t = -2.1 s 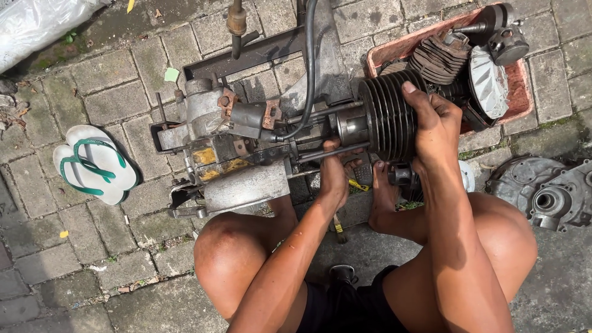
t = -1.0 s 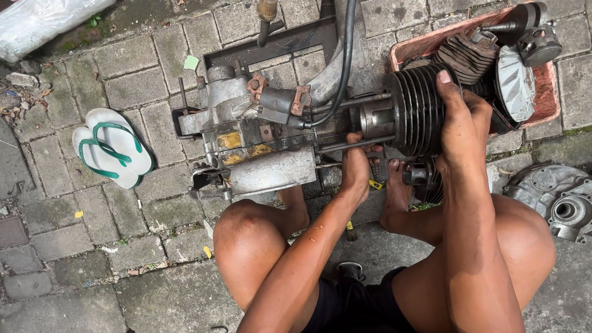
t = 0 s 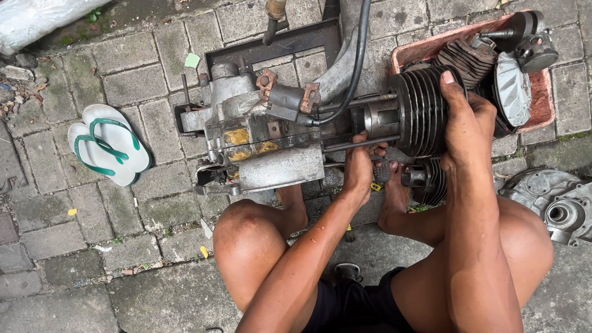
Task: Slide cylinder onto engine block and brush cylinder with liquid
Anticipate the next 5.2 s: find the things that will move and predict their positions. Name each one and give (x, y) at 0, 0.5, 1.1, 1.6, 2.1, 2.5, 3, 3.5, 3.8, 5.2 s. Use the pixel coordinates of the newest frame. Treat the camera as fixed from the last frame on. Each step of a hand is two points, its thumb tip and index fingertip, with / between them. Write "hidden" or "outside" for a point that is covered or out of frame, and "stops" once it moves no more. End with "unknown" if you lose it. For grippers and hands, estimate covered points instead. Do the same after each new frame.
left hand: (363, 138)/(381, 137) (363, 138)/(375, 137) (363, 139)/(380, 142) (368, 139)/(381, 144) (375, 137)/(383, 144) (373, 133)/(381, 141) (382, 132)/(384, 133) (383, 142)/(384, 130) (369, 129)/(381, 142) (356, 143)/(366, 134)
right hand: (445, 75)/(436, 84) (446, 68)/(437, 86) (452, 67)/(449, 87) (453, 66)/(446, 84) (453, 73)/(455, 74) (445, 69)/(443, 79) (439, 70)/(438, 77) (443, 71)/(435, 74) (450, 74)/(437, 74) (456, 83)/(441, 80)

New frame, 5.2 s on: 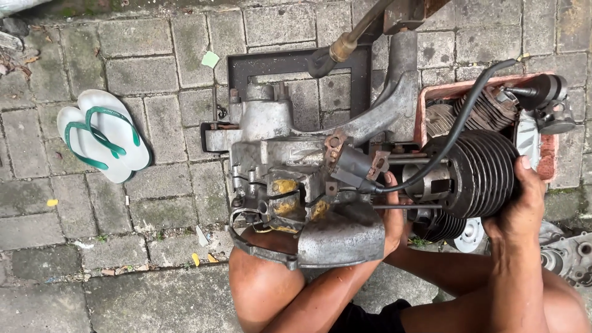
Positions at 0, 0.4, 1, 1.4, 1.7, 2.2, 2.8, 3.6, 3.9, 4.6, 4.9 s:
left hand: (387, 182)/(392, 170) (385, 182)/(404, 198) (385, 177)/(395, 193) (381, 171)/(386, 171) (385, 159)/(386, 150) (388, 154)/(399, 147) (380, 161)/(371, 153) (395, 156)/(399, 142) (399, 156)/(408, 146) (398, 157)/(412, 168) (398, 163)/(409, 158)
right hand: (519, 160)/(492, 144) (512, 153)/(487, 151) (519, 140)/(492, 135) (514, 147)/(487, 129) (515, 152)/(490, 132) (522, 155)/(494, 135) (524, 151)/(488, 136) (524, 152)/(493, 134) (524, 151)/(495, 134) (522, 163)/(504, 173) (506, 167)/(487, 164)

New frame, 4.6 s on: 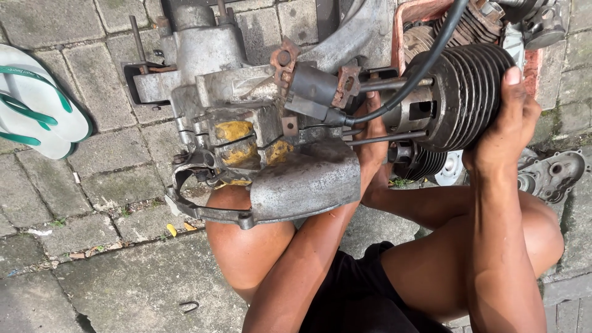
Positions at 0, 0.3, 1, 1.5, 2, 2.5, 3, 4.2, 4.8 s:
black finned engine cylinder: (460, 97) (451, 107) (450, 101) (447, 94) (450, 98) (447, 109) (452, 103) (438, 114) (445, 126)
left hand: (371, 95)/(387, 107) (371, 103)/(384, 96) (370, 104)/(374, 86) (391, 148)/(397, 150) (410, 140)/(407, 158) (412, 148)/(393, 159) (383, 139)/(389, 136) (378, 146)/(379, 157) (368, 146)/(371, 155)
right hand: (513, 83)/(490, 99) (493, 90)/(471, 91) (474, 99)/(510, 104) (468, 85)/(504, 80) (464, 88)/(493, 83) (465, 86)/(474, 74) (565, 86)/(492, 75) (520, 56)/(438, 59) (552, 73)/(446, 48)

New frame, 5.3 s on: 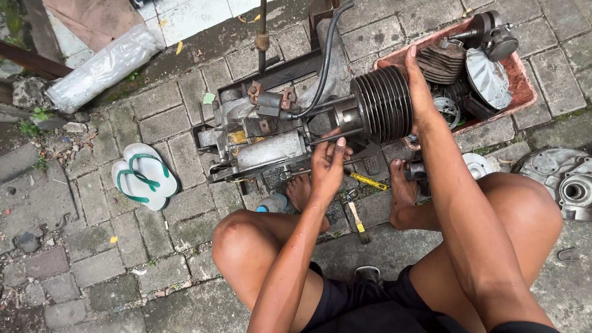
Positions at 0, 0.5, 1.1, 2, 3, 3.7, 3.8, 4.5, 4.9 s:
black finned engine cylinder: (379, 105) (381, 103) (381, 104) (377, 98) (366, 117) (347, 119) (349, 123) (325, 124) (328, 126)
left hand: (346, 144)/(341, 129) (343, 167)/(335, 152) (301, 155)/(282, 85) (301, 155)/(279, 86) (299, 161)/(279, 90) (303, 158)/(280, 90) (303, 159)/(282, 93) (302, 167)/(281, 95) (305, 164)/(282, 93)
right hand: (414, 47)/(378, 60) (408, 51)/(405, 65) (387, 55)/(397, 69) (406, 43)/(382, 63) (379, 69)/(368, 83) (364, 71)/(365, 77) (377, 83)/(356, 81) (352, 136)/(337, 89) (359, 140)/(359, 101)

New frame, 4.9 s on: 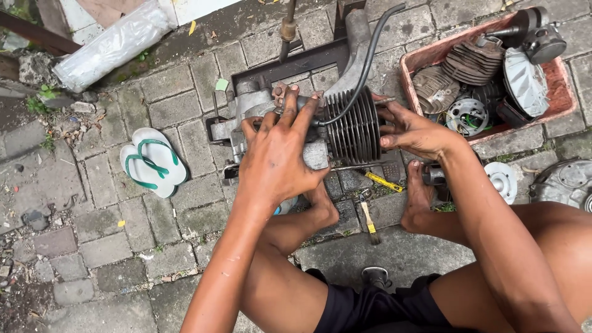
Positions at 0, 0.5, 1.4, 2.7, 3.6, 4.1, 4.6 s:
black finned engine cylinder: (352, 127) (346, 123) (348, 101) (352, 94) (359, 93) (359, 101) (359, 99)
left hand: (331, 172)/(312, 95) (326, 171)/(313, 102) (329, 144)/(312, 75) (342, 142)/(316, 91) (292, 166)/(254, 149) (304, 121)/(312, 99) (303, 113)/(282, 90)
right hand: (385, 145)/(386, 101) (377, 133)/(375, 104) (380, 89)/(369, 82) (388, 90)/(373, 81) (377, 76)/(379, 69) (384, 91)/(379, 76) (380, 74)/(380, 72)

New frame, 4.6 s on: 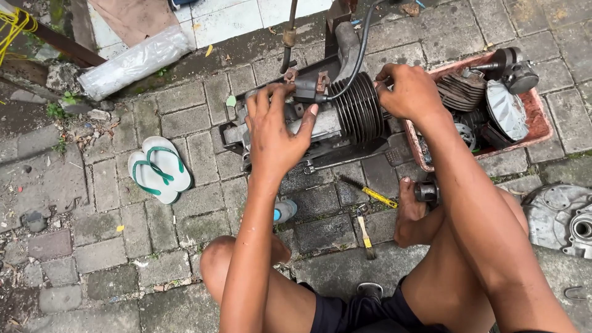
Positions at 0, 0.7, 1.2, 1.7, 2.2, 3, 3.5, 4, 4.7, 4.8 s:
left hand: (312, 108)/(294, 89) (294, 127)/(276, 114) (293, 125)/(280, 118) (303, 146)/(277, 113) (296, 149)/(266, 104) (300, 156)/(267, 105) (298, 149)/(263, 102) (297, 151)/(262, 105) (285, 179)/(232, 142) (289, 192)/(244, 159)
right hand: (378, 86)/(378, 85) (378, 81)/(379, 89) (377, 79)/(380, 88) (379, 77)/(380, 88) (347, 101)/(364, 72) (353, 97)/(366, 73) (356, 93)/(365, 69) (358, 94)/(366, 71) (353, 137)/(357, 130) (341, 168)/(341, 160)

